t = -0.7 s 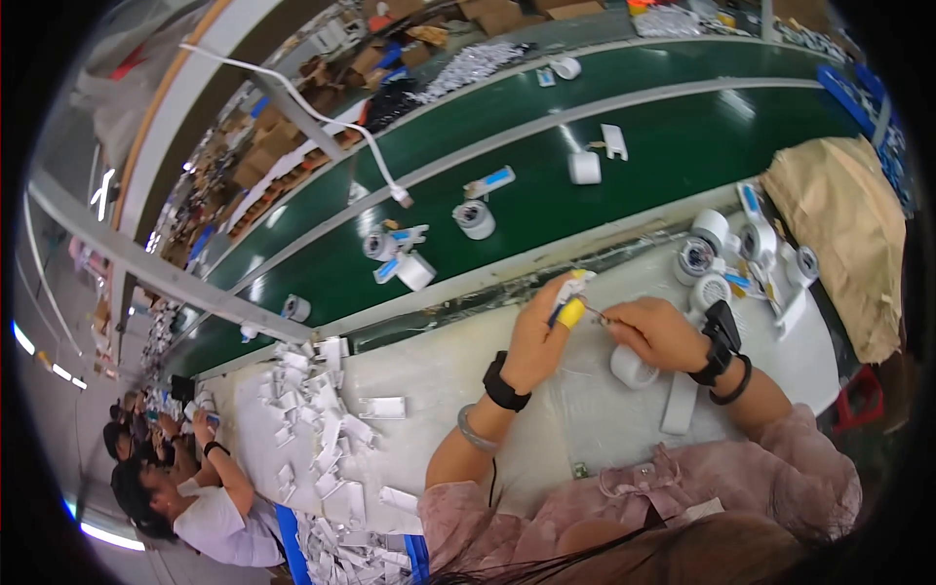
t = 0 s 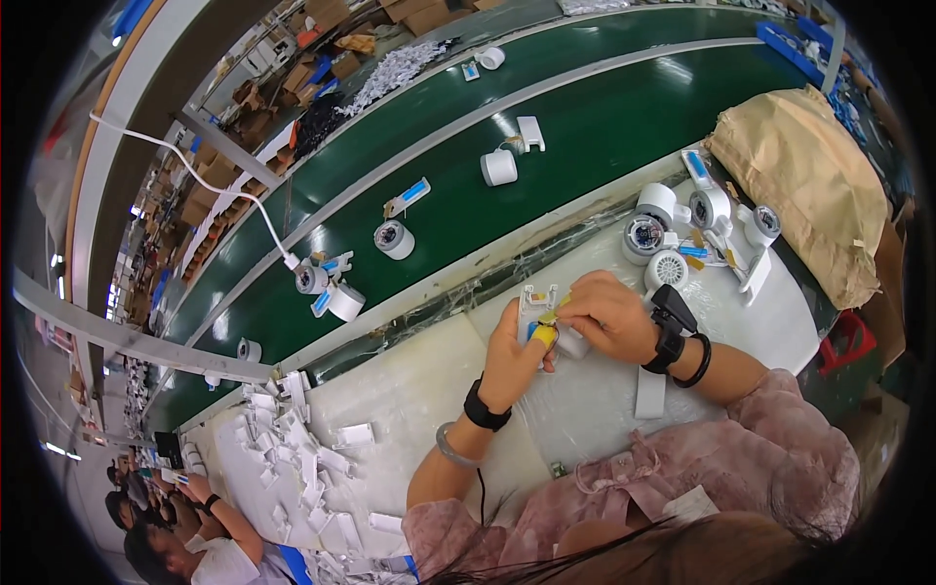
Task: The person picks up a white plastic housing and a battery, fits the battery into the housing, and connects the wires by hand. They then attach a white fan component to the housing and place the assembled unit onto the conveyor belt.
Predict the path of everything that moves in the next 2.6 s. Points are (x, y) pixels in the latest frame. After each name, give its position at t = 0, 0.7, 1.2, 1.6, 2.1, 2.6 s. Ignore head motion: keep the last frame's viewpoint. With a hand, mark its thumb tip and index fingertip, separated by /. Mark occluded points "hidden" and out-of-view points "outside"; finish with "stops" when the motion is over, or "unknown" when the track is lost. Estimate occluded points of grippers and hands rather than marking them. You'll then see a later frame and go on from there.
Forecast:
left hand: (546, 332)/(544, 302) (558, 335)/(553, 305) (555, 328)/(554, 303) (556, 327)/(556, 302) (562, 326)/(556, 296) (569, 329)/(551, 288)

